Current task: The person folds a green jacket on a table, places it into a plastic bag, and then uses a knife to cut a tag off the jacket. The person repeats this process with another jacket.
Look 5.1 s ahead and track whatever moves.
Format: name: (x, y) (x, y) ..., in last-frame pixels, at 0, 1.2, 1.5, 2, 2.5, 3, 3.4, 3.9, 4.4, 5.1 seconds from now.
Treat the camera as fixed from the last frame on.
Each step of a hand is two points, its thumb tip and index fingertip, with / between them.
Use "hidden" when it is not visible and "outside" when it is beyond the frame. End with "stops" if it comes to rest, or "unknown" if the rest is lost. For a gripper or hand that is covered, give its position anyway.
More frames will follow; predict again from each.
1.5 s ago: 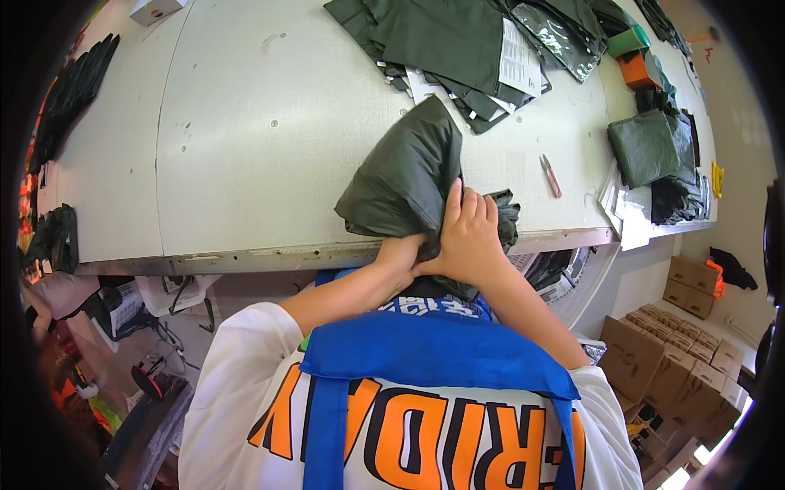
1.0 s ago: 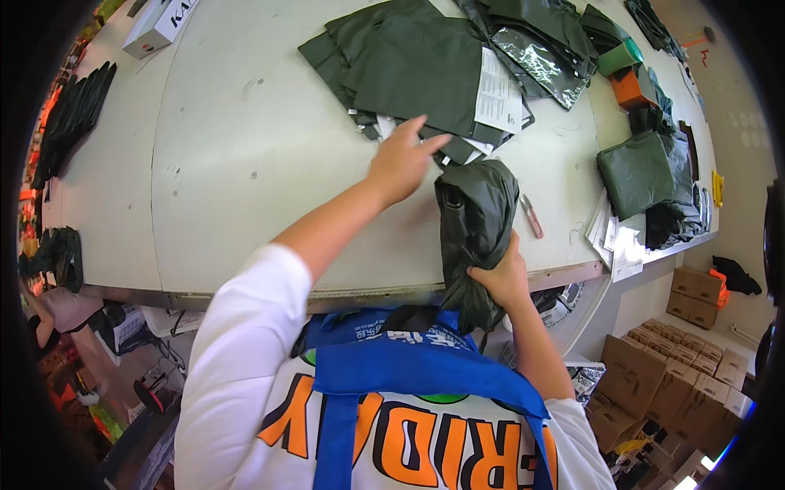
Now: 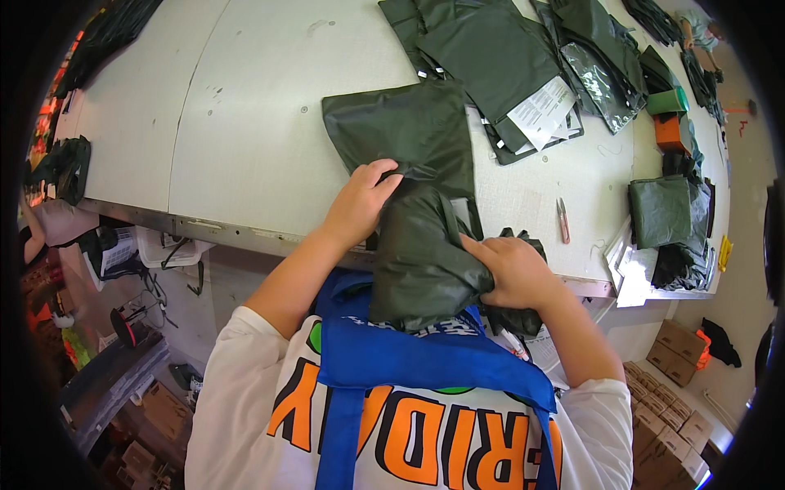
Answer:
dark green rain jacket: (432, 263) (466, 215) (473, 205) (496, 239) (509, 251) (505, 256) (510, 265) (492, 249) (500, 251) (447, 231)
green plastic bag with clear printed front: (405, 137) (458, 124) (465, 104) (496, 129) (536, 116) (534, 131) (533, 147) (518, 148) (526, 154) (485, 157)
left hand: (381, 191)/(397, 176) (398, 202)/(418, 184) (417, 181)/(416, 157) (461, 231)/(461, 211) (433, 198)/(447, 155) (431, 176)/(442, 156) (447, 223)/(453, 184) (461, 246)/(468, 218) (429, 217)/(453, 171) (429, 194)/(437, 191)
right hand: (488, 291)/(465, 237) (483, 240)/(508, 186) (489, 238)/(519, 187) (501, 217)/(520, 186) (533, 205)/(527, 183) (540, 203)/(527, 191) (542, 210)/(535, 200) (529, 209)/(522, 196) (523, 214)/(526, 202) (485, 219)/(489, 215)

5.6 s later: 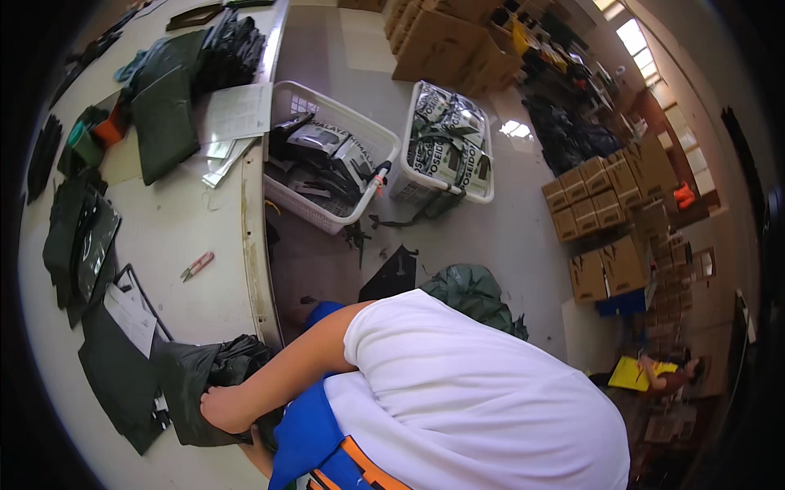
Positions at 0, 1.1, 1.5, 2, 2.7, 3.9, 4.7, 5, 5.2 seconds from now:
dark green rain jacket: (245, 365) (252, 372) (277, 398) (224, 420) (223, 405) (222, 404) (231, 398) hidden hidden
green plastic bag with clear printed front: (190, 386) (203, 395) (212, 393) (163, 383) (244, 368) (233, 378) (236, 374) (248, 367) (245, 370)
left hand: (248, 425)/(242, 421) (258, 425)/(254, 421) (269, 433)/(258, 425) (209, 473)/(204, 443) (217, 414)/(224, 407) (220, 405)/(229, 398) (223, 398)/(223, 393) (216, 412)/(220, 396) (213, 407)/(221, 391)
right hand: (225, 421)/(217, 408) (248, 422)/(239, 412) (242, 386)/(242, 355) (207, 370)/(208, 354) (186, 383)/(184, 370) (194, 397)/(180, 385) (206, 402)/(186, 380) (217, 428)/(193, 398) (213, 432)/(190, 402)

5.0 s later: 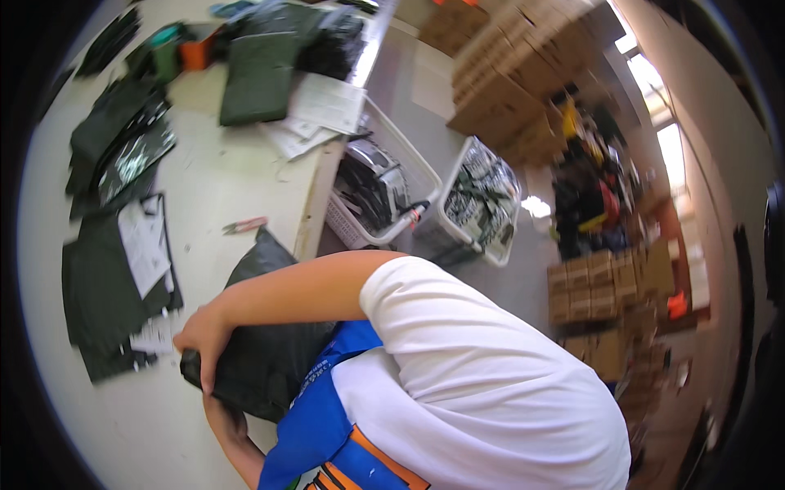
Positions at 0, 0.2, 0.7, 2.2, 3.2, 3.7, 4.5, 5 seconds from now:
dark green rain jacket: hidden hidden hidden hidden hidden (218, 371) (232, 377) (221, 375)
green plastic bag with clear printed front: (264, 343) (257, 345) (254, 339) (260, 325) (257, 337) (230, 333) (229, 343) (229, 346)
left hand: (209, 375)/(216, 360) (207, 369)/(217, 356) (219, 330)/(214, 323) (190, 372)/(188, 370) (229, 408)/(224, 402) (225, 392)/(226, 384) (236, 396)/(236, 393) (245, 399)/(241, 397)
right hand: (216, 393)/(190, 353) (208, 395)/(185, 355) (209, 387)/(190, 350) (211, 366)/(210, 360) (216, 357)/(201, 345) (256, 381)/(228, 390) (261, 372)/(233, 373) (264, 389)/(252, 388)

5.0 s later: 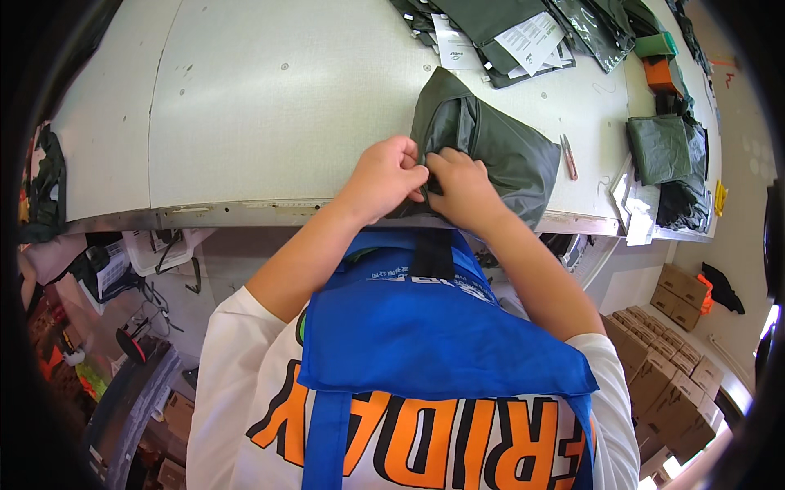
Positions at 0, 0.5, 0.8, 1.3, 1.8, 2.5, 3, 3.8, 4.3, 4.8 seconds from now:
dark green rain jacket: (446, 137) (414, 146) (420, 135) (430, 118) hidden hidden (440, 126) (419, 111) hidden hidden
green plastic bag with clear printed front: (493, 153) (477, 157) (480, 149) (476, 157) (477, 153) (476, 162) (469, 158) (454, 166) (443, 167) (437, 174)
left hand: (421, 168)/(418, 161) (399, 143)/(388, 128) (433, 142)/(423, 139) (421, 140)/(410, 137) (433, 140)/(427, 144) (436, 133)/(431, 138) (407, 201)/(401, 198) (383, 230)/(372, 228) (376, 236)/(367, 232) (366, 112)/(361, 106)
right hand: (430, 192)/(429, 176) (426, 155)/(427, 114) (422, 170)/(420, 137) (439, 183)/(442, 140) (442, 193)/(453, 164) (413, 214)/(418, 210) (410, 195)/(419, 193) (407, 160)/(417, 153) (402, 154)/(408, 142) (390, 137)/(398, 128)

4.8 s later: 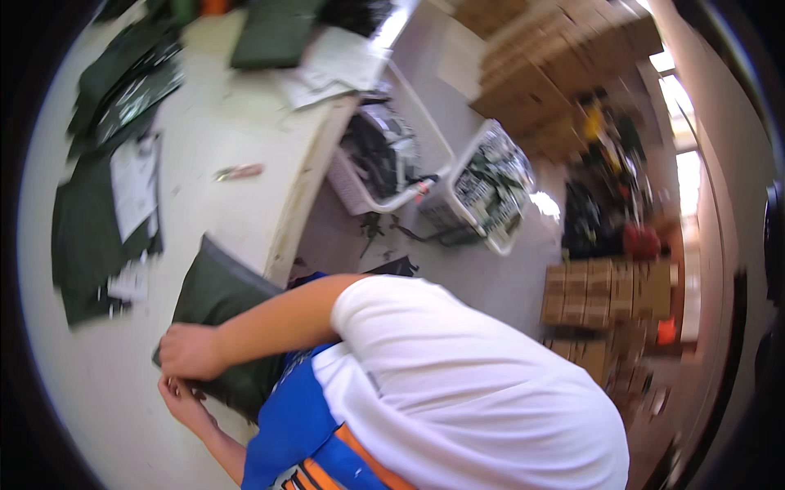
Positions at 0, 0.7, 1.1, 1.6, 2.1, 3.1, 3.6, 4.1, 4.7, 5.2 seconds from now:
green plastic bag with clear printed front: (227, 325) (217, 309) (218, 312) (211, 308) (216, 302) (372, 256) hidden hidden hidden hidden
dark green rain jacket: hidden hidden hidden hidden hidden hidden hidden (358, 401) (347, 423) (366, 427)
left hand: (175, 373)/(172, 371) (171, 352)/(164, 347) (167, 347)/(165, 341) (164, 354)/(160, 347) (218, 362)/(182, 357) (365, 362)/(369, 306) (301, 339)/(287, 327) (357, 367)/(348, 381) (365, 416)/(364, 419) outside/(372, 482)
right hand: (187, 375)/(182, 367) (177, 353)/(160, 333) (195, 371)/(192, 365) (181, 375)/(182, 368) (165, 349)/(160, 345) (431, 241)/(431, 218) (412, 161)/(413, 157) (318, 320)/(310, 312) (311, 363)/(310, 356) (351, 434)/(353, 419)

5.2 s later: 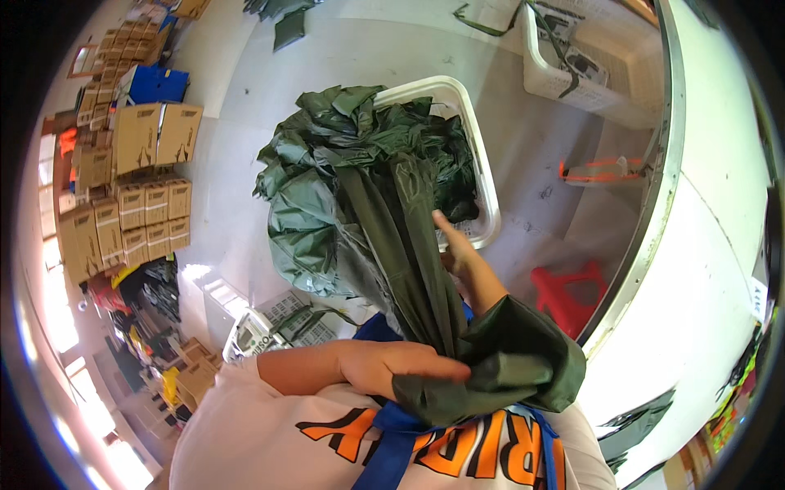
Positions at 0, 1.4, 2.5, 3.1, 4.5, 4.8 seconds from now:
dark green rain jacket: (423, 294) (677, 421) (666, 369) (664, 421) (644, 386) (638, 379)
left hand: (424, 413)/(463, 388) (700, 359)/(711, 335) (614, 363)/(609, 354) (699, 340)/(698, 320) (558, 393)/(576, 377) (598, 349)/(608, 355)
right hand: (436, 215)/(428, 233) (584, 444)/(586, 440) (618, 421)/(635, 430) outside (545, 460)/(557, 458) (540, 453)/(548, 449)

